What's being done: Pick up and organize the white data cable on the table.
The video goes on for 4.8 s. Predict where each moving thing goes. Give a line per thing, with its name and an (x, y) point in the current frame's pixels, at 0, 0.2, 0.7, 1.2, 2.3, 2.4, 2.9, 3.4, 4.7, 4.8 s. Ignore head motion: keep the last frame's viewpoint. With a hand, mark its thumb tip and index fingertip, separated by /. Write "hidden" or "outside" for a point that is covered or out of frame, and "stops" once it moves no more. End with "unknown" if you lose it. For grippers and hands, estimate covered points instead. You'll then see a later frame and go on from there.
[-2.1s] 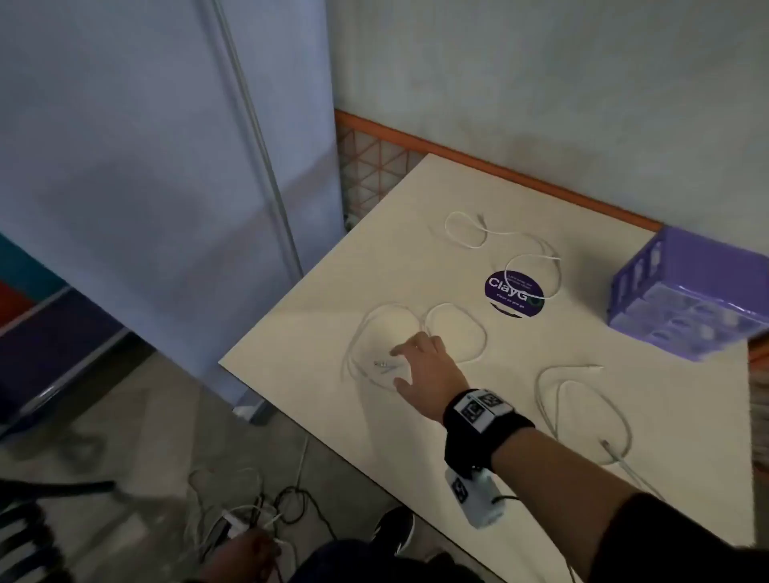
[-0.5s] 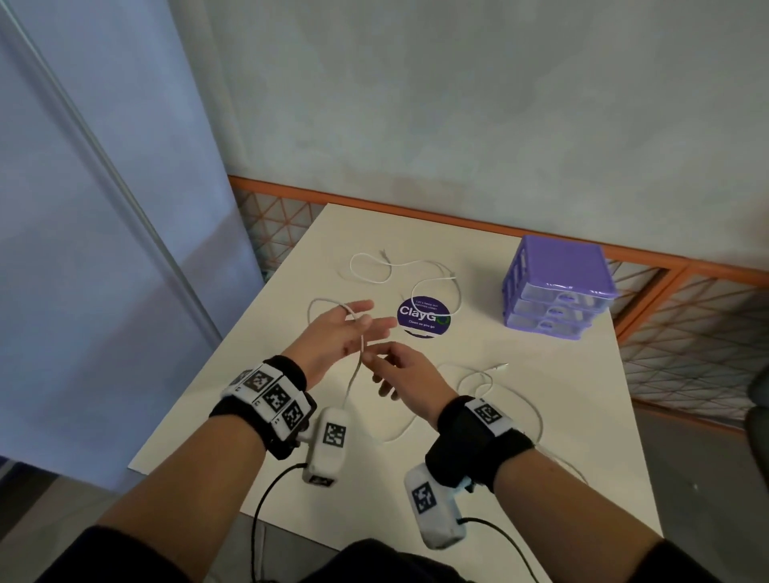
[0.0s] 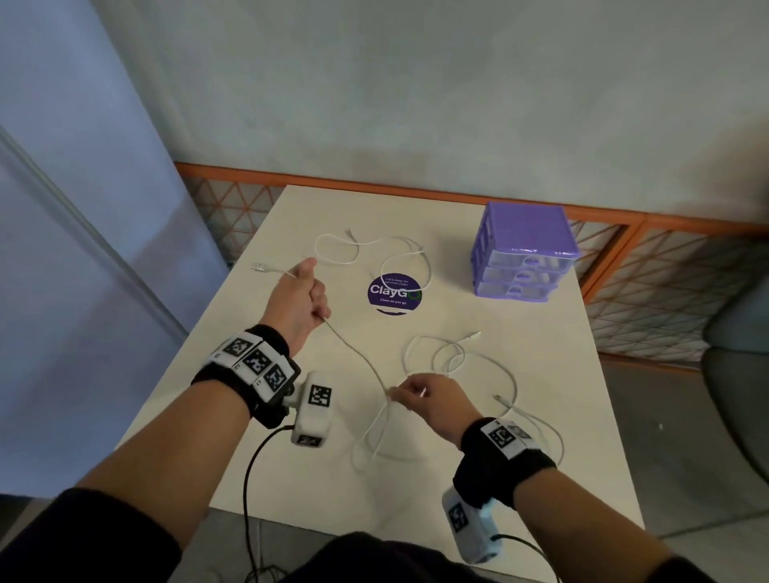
white data cable: (375, 375) (344, 435) (328, 434) (353, 430) (363, 437) (343, 437) (349, 428) (353, 402) (295, 406) (296, 408)
white data cable: (487, 373) (487, 373) (468, 361) (432, 327) (387, 356) (385, 367) (398, 365) (367, 373) (352, 410) (356, 411)
white data cable: (379, 246) (379, 246) (379, 246) (379, 246) (379, 246) (379, 246) (379, 246) (379, 246) (370, 228) (365, 219)
left hand: (311, 267)/(320, 258) (315, 248)/(338, 254) (326, 249)/(344, 253) (348, 215)/(385, 224) (348, 226)/(377, 231) (319, 217)/(347, 220) (305, 196)/(338, 196) (335, 213)/(361, 212) (316, 243)/(326, 251) (323, 244)/(335, 252)
right hand: (391, 387)/(399, 401) (439, 390)/(460, 380) (501, 305)/(486, 310) (434, 282)/(423, 296) (371, 286)/(370, 292) (381, 311)/(385, 321) (383, 365)/(386, 373) (349, 284)/(351, 298) (409, 239)/(393, 240) (391, 237)/(372, 240)

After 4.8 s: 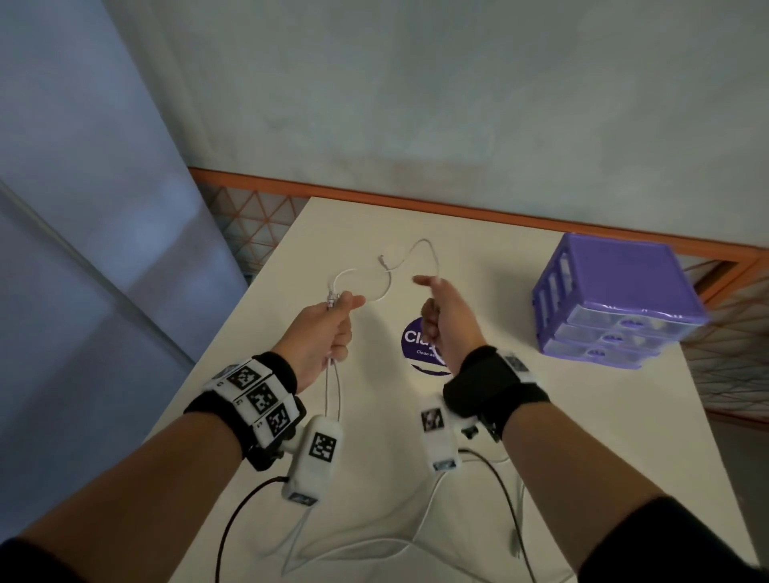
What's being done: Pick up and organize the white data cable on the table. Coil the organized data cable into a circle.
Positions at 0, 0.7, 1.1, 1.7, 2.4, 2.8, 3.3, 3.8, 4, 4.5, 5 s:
white data cable: (300, 529) (293, 556) outside outside outside outside (443, 524) (464, 310) (466, 274) (422, 316) (456, 154)
white data cable: (384, 545) outside outside outside outside outside hidden hidden hidden hidden hidden
white data cable: (406, 256) (392, 360) (427, 333) (439, 370) (463, 341) (470, 344) (477, 334) hidden hidden hidden hidden
left hand: (349, 292)/(364, 301) (344, 246)/(368, 263) (333, 306)/(360, 344) (363, 296)/(389, 291) (361, 251)/(390, 235) (350, 237)/(410, 252) (330, 224)/(352, 240) (228, 216)/(249, 243) (256, 266)/(280, 330) (414, 284)/(412, 315) (370, 173)/(379, 222)
right hand: (439, 282)/(413, 284) (441, 435)/(440, 442) (458, 309)/(434, 308) (427, 367)/(458, 402) (419, 373)/(408, 376) (390, 396)/(376, 391) (403, 349)/(394, 411) (494, 334)/(493, 382) (490, 302)/(492, 347) (431, 283)/(431, 338) (547, 181)/(539, 272)

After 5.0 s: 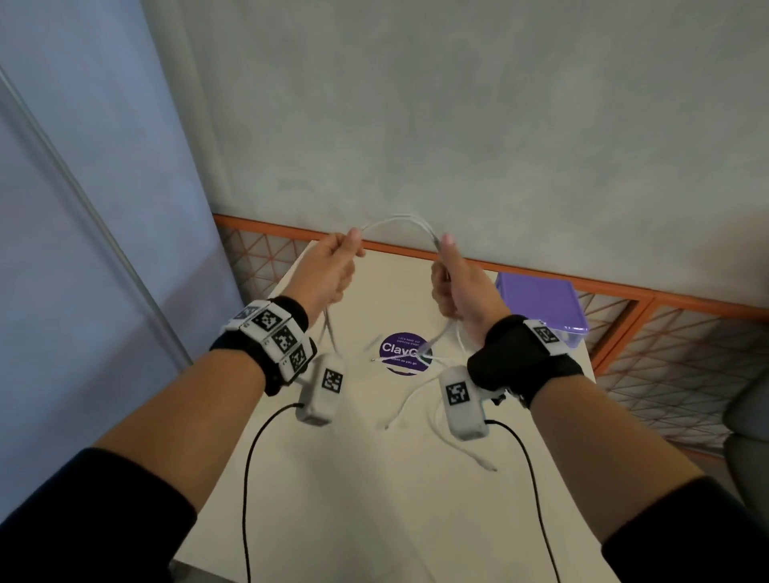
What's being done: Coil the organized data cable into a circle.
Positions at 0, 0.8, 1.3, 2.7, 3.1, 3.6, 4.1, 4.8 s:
white data cable: (402, 219) (411, 251) (407, 254) (384, 284) (390, 281) (412, 273) (419, 291) (396, 298)
left hand: (359, 226)/(364, 251) (390, 305)/(381, 327) (388, 325)/(375, 347) (328, 267)/(326, 299) (373, 263)/(370, 292) (394, 274)/(399, 306) (444, 322)/(422, 327) (405, 302)/(386, 328)
right hand: (447, 233)/(445, 279) (444, 200)/(433, 210) (452, 192)/(461, 190) (487, 305)/(481, 308) (389, 292)/(394, 301) (447, 253)/(454, 257) (455, 255)/(456, 275) (439, 279)/(441, 254)

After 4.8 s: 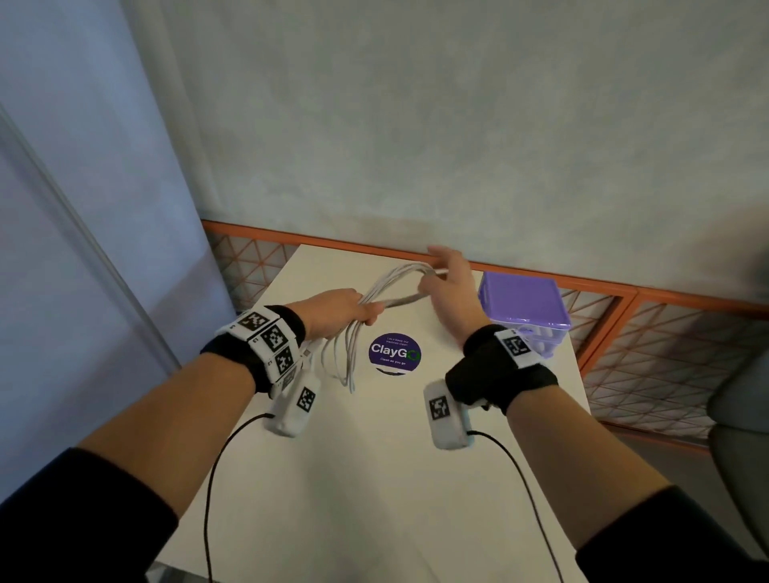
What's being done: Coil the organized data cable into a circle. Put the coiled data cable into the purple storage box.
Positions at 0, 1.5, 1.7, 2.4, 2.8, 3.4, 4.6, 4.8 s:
white data cable: (379, 298) (400, 326) (413, 339) (514, 363) (547, 371) (535, 366) (510, 347) (505, 343)
left hand: (387, 302)/(369, 327) (415, 282)/(394, 313) (431, 302)/(408, 314) (531, 333)/(505, 348) (503, 332)/(506, 304) (499, 327)/(505, 307) stops
right hand: (420, 278)/(422, 254) (381, 337)/(392, 335) (391, 350)/(406, 347) (500, 374)/(499, 378) (526, 361)/(528, 370) (514, 350)/(512, 359) (501, 349)/(509, 349) (489, 338)/(500, 350)

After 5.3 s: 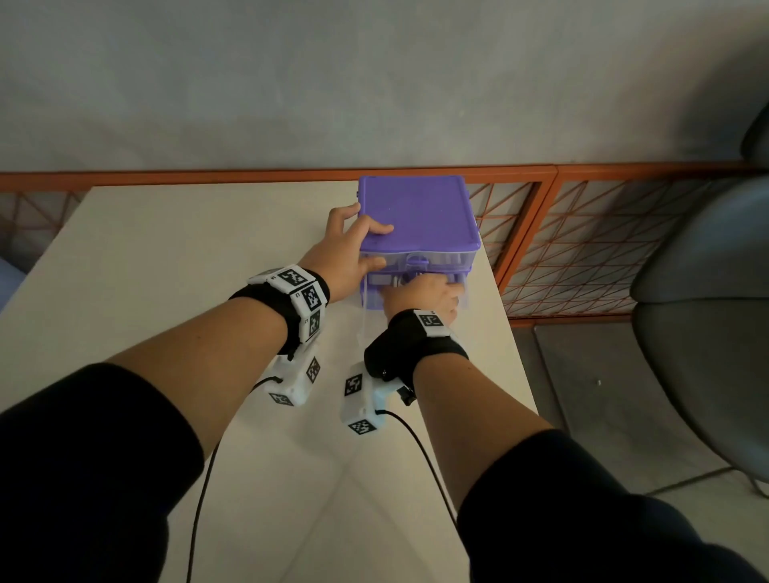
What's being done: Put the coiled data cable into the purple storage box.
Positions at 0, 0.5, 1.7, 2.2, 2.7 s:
left hand: (380, 260)/(384, 229) (380, 260)/(383, 227) (402, 295)/(373, 232) (383, 276)/(359, 250) (381, 287)/(361, 247)
right hand: (386, 282)/(438, 279) (387, 289)/(449, 278) (443, 312)/(464, 262) (462, 287)/(463, 263) (458, 286)/(460, 266)

